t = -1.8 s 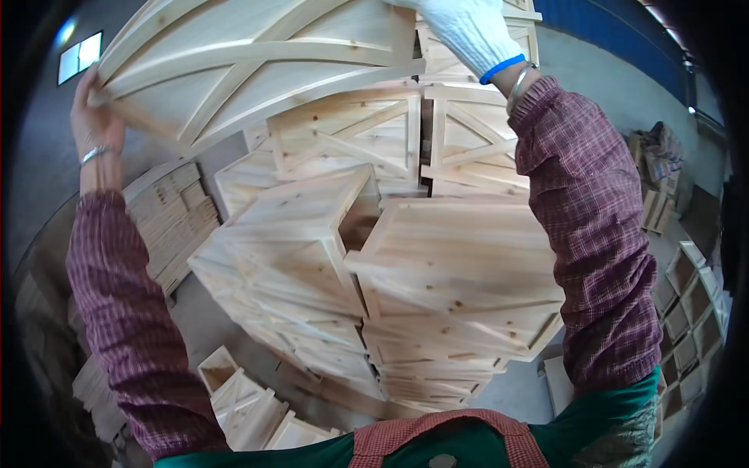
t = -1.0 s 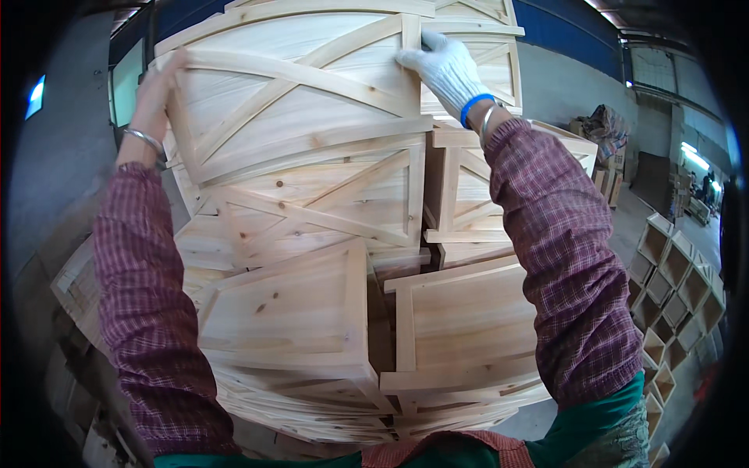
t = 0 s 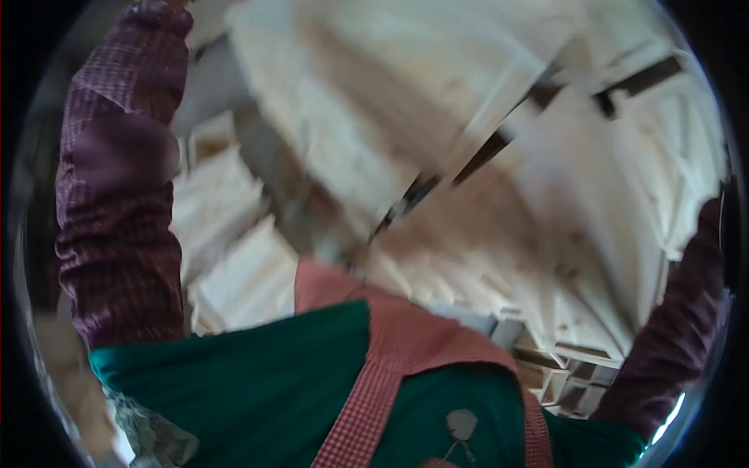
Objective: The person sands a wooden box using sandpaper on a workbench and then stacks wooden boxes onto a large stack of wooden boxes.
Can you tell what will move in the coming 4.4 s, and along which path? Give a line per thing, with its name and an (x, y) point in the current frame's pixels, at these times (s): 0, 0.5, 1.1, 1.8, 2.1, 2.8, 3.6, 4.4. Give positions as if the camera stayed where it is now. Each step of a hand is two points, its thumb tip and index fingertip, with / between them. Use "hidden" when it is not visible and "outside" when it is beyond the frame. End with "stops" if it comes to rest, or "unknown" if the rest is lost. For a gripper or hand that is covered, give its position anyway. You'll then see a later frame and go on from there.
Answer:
wooden box with X-braced sides: (246, 283) (283, 295) (302, 303) (112, 337) hidden hidden hidden hidden
left hand: outside (235, 295)/(225, 288) (249, 299)/(254, 304) (61, 276)/(66, 257) unknown
right hand: (639, 82)/(637, 62) (278, 143)/(265, 85) (355, 312)/(361, 312) (201, 288)/(206, 243) unknown

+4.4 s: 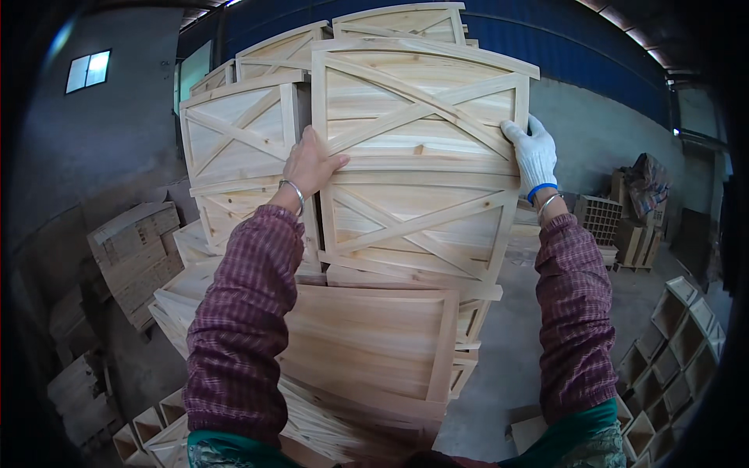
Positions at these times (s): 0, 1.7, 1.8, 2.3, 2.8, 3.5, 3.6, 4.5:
wooden box with X-braced sides: (421, 108) hidden hidden hidden hidden (437, 113) stops
wooden box with X-braced sides: outside outside outside (126, 441) (139, 423) (128, 456) (128, 459) (104, 231)
left hand: (344, 156)/(314, 135) outside outside outside (165, 431)/(167, 440) (118, 420)/(117, 411) (115, 418)/(114, 408) (63, 368)/(65, 352)
right hand: (505, 121)/(517, 115) (334, 415)/(299, 371) (314, 456)/(287, 418) outside outside (157, 450)/(163, 428) (151, 450)/(159, 430) (49, 244)/(81, 225)

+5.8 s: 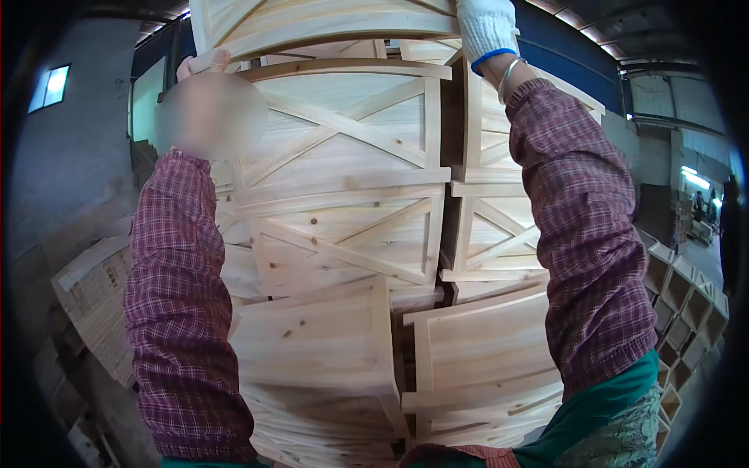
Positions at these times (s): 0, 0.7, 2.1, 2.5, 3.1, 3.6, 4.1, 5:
wooden box with X-braced sides: (322, 21) (337, 25) hidden hidden hidden hidden hidden (380, 6)
left hand: (227, 51)/(195, 58) (241, 55)/(220, 59) (180, 186)/(160, 180) outside unknown
right hand: outside (427, 41)/(450, 46) (367, 150)/(367, 124) (289, 443)/(285, 434) outside outside unknown

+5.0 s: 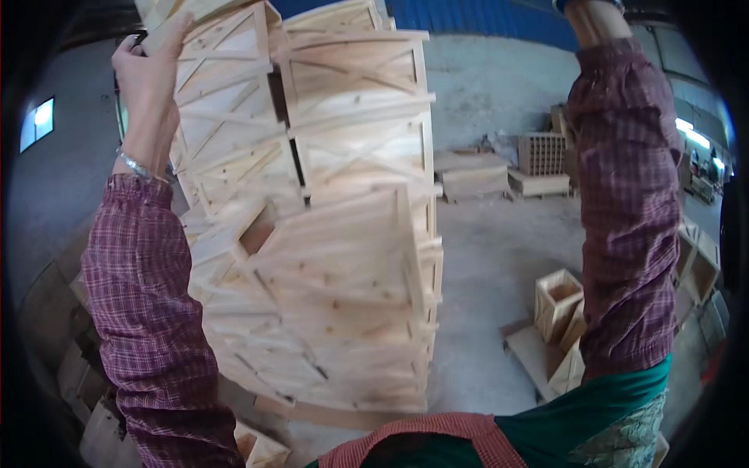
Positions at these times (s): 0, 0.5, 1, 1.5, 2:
wooden box with X-braced sides: (205, 9) outside (356, 2) (343, 3) (334, 6)
left hand: (185, 16)/(156, 25) (307, 83)/(273, 67) (284, 258)/(253, 240) (267, 290)/(248, 289) (273, 299)/(263, 302)

